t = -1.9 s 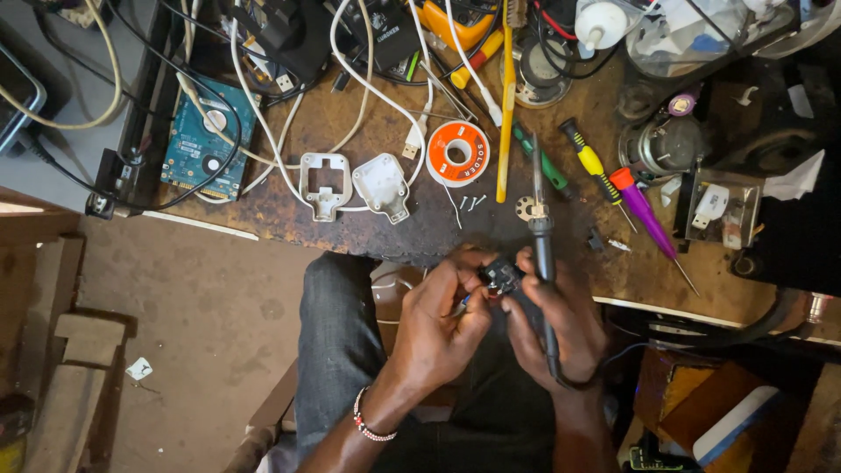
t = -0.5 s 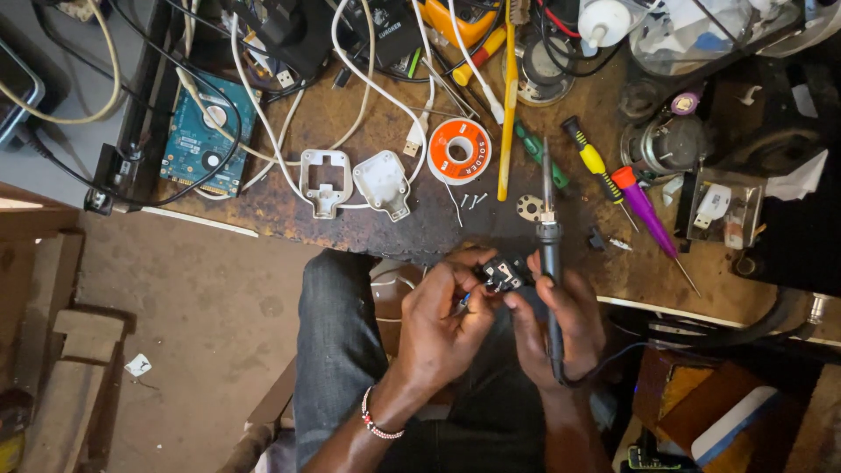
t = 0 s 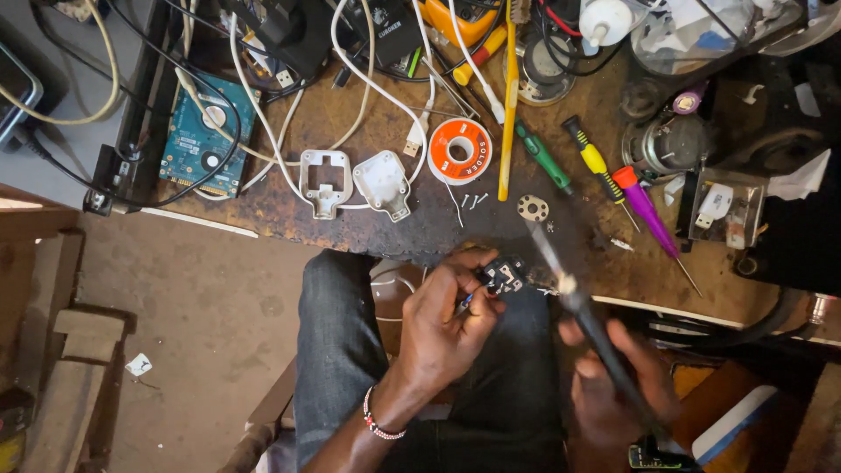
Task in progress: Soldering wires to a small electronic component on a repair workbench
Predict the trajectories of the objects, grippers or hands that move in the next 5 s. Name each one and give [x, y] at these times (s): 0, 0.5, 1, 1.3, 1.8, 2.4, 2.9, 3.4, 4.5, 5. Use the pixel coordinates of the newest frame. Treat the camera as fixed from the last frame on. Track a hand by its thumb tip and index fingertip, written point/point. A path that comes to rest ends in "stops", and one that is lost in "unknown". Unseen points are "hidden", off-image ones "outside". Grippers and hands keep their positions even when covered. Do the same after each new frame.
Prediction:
soldering iron with dark handle: [587, 321] [576, 366] [573, 364] [573, 365] [583, 368] [571, 366] [568, 365] [569, 366] [587, 355] [576, 296]
right hand: [615, 329]/[562, 335] [601, 403]/[603, 367] [600, 397]/[604, 371] [600, 406]/[603, 370] [610, 397]/[612, 376] [598, 392]/[598, 369] [589, 391]/[591, 369] [589, 393]/[592, 369] [623, 419]/[628, 374] [524, 330]/[552, 329]

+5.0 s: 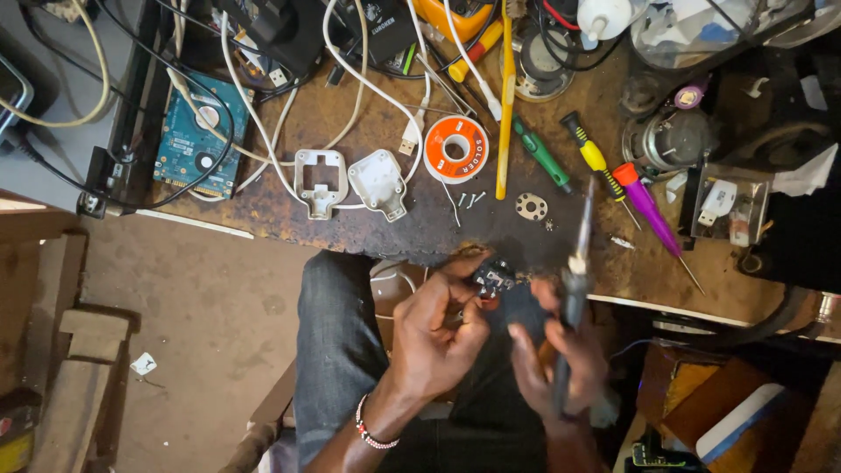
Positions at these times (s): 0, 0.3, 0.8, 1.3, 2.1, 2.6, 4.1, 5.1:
soldering iron with dark handle: [573, 297] [570, 265] [600, 266] [597, 271] [574, 377] stops
black three-pin plug insert: [494, 277] [506, 283] [525, 290] [524, 279] stops
white cable with red and blue wire ends: [459, 315] [466, 319] [482, 313] [488, 297] stops
left hand: [473, 306]/[473, 304] [487, 313]/[489, 306] [493, 318]/[490, 300] [483, 308]/[481, 302] [477, 301]/[473, 295] stops
right hand: [521, 331]/[548, 331] [520, 305]/[548, 298] [536, 320]/[578, 302] [543, 322]/[580, 301] [591, 422]/[604, 380] [606, 380]/[554, 379] [606, 377]/[554, 382] [600, 417]/[611, 383]

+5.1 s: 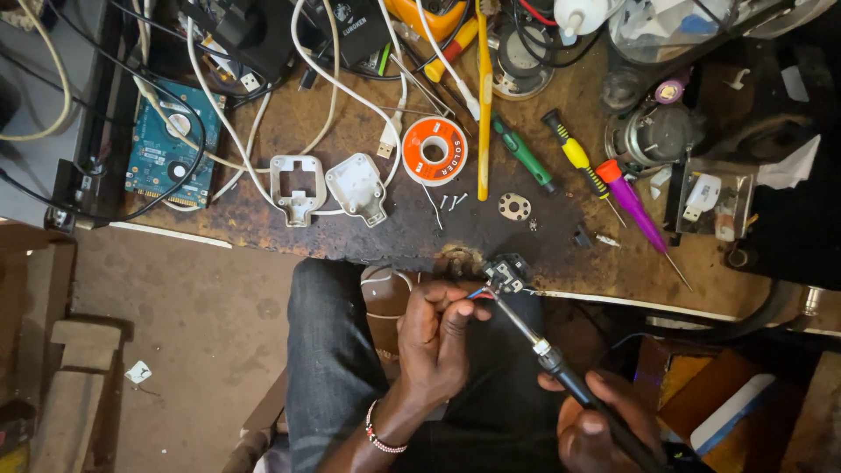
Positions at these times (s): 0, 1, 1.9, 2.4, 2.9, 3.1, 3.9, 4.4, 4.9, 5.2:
soldering iron with dark handle: [566, 377] [581, 377] [589, 377] [603, 292] [591, 293] [598, 307] [615, 314] [571, 235] [561, 228] [561, 228]
black three-pin plug insert: [506, 273] [510, 277] [508, 273] [519, 286] [521, 302] [528, 308] [539, 316] [520, 273] [514, 266] [514, 266]
white cable with red and blue wire ends: [473, 296] [478, 298] [476, 297] [489, 304] [495, 329] [499, 344] [508, 358] [493, 290] [492, 280] [493, 282]
left hand: [463, 305]/[462, 297] [469, 309]/[468, 300] [474, 308]/[469, 298] [483, 317]/[479, 309] [480, 342]/[490, 333] [477, 353]/[492, 351] [493, 372]/[505, 361] [486, 299]/[489, 299] [487, 287]/[489, 287] [489, 286]/[490, 291]
right hand: [588, 416]/[599, 381] [616, 424]/[619, 381] [623, 412]/[628, 377] [546, 327]/[572, 319] [554, 323]/[583, 320] [580, 339]/[572, 323] [594, 346]/[587, 329] [538, 277]/[555, 260] [533, 268]/[549, 252] [535, 268]/[551, 253]

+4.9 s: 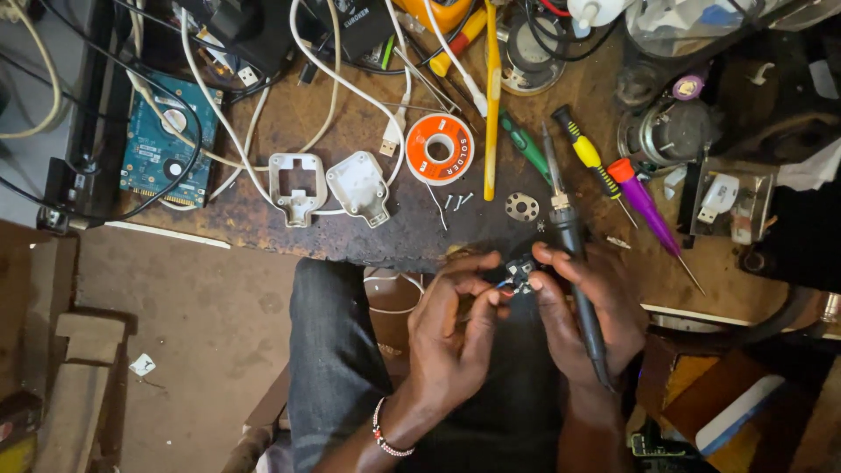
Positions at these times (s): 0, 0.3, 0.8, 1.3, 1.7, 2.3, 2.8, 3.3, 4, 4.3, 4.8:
soldering iron with dark handle: [569, 235] [569, 235] [569, 235] [566, 233] [574, 233] [631, 354] [606, 366] [605, 362] [601, 358] stops
white cable with red and blue wire ends: [497, 288] [498, 290] [491, 299] [487, 302] [488, 303] [491, 299] [489, 302] [490, 300] stops
right hand: [539, 276]/[556, 260] [541, 276]/[558, 261] [541, 277]/[559, 261] [538, 276]/[552, 258] [551, 284]/[564, 254] [664, 359]/[625, 358] [644, 403]/[635, 368] [652, 398]/[639, 366] [643, 394]/[633, 362] stops

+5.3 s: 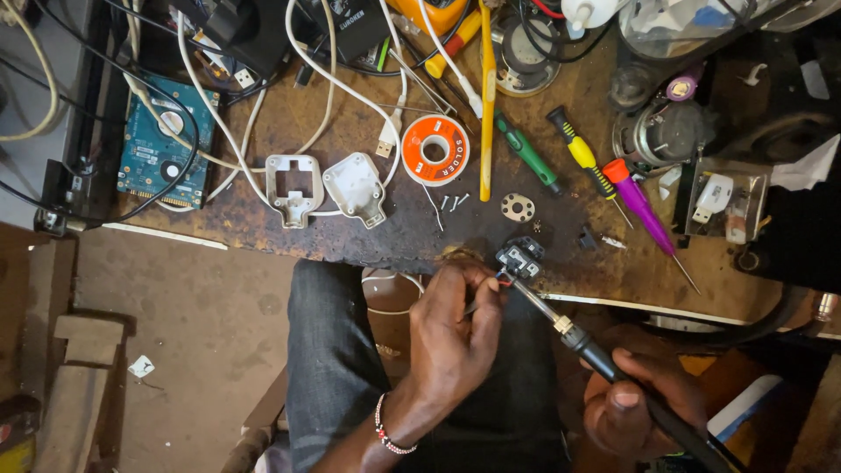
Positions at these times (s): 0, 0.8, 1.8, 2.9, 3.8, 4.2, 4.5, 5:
soldering iron with dark handle: [593, 355] [597, 361] [577, 356] [587, 366] [582, 358] [628, 364] [632, 364] [648, 350]
right hand: [628, 393]/[626, 358] [633, 396]/[631, 368] [607, 389]/[605, 362] [625, 415]/[624, 376] [617, 399]/[614, 364] [689, 423]/[674, 391] [696, 414]/[676, 381] [707, 371]/[715, 396]

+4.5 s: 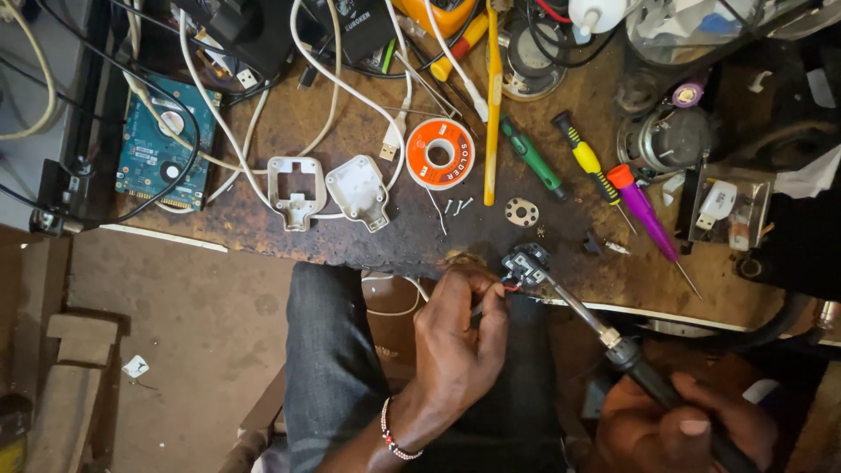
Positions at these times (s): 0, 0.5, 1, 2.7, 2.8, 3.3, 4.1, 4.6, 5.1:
soldering iron with dark handle: [640, 369] [659, 356] [659, 360] [650, 357] [641, 338] [569, 253] [599, 283] [609, 293] [556, 279]
black three-pin plug insert: [526, 265] [526, 266] [521, 266] [520, 269] [521, 270] [521, 270] [527, 296] [532, 305] [505, 289]
white cable with red and blue wire ends: [490, 297] [492, 296] [486, 298] [484, 300] [485, 302] [486, 299] [490, 322] [493, 330] [476, 303]
left hand: [492, 289]/[492, 298] [490, 294]/[490, 300] [488, 294]/[486, 303] [491, 295]/[485, 304] [488, 297]/[484, 301] [489, 295]/[487, 302] [475, 323]/[480, 313] [497, 343]/[490, 330] [470, 305]/[471, 310]
right hand: [707, 421]/[684, 386] [717, 377]/[729, 403] [708, 403]/[725, 401] [690, 378]/[668, 408] [654, 360]/[584, 346] [535, 300]/[548, 280] [541, 321]/[576, 312] [549, 334]/[587, 324] [517, 319]/[533, 306]

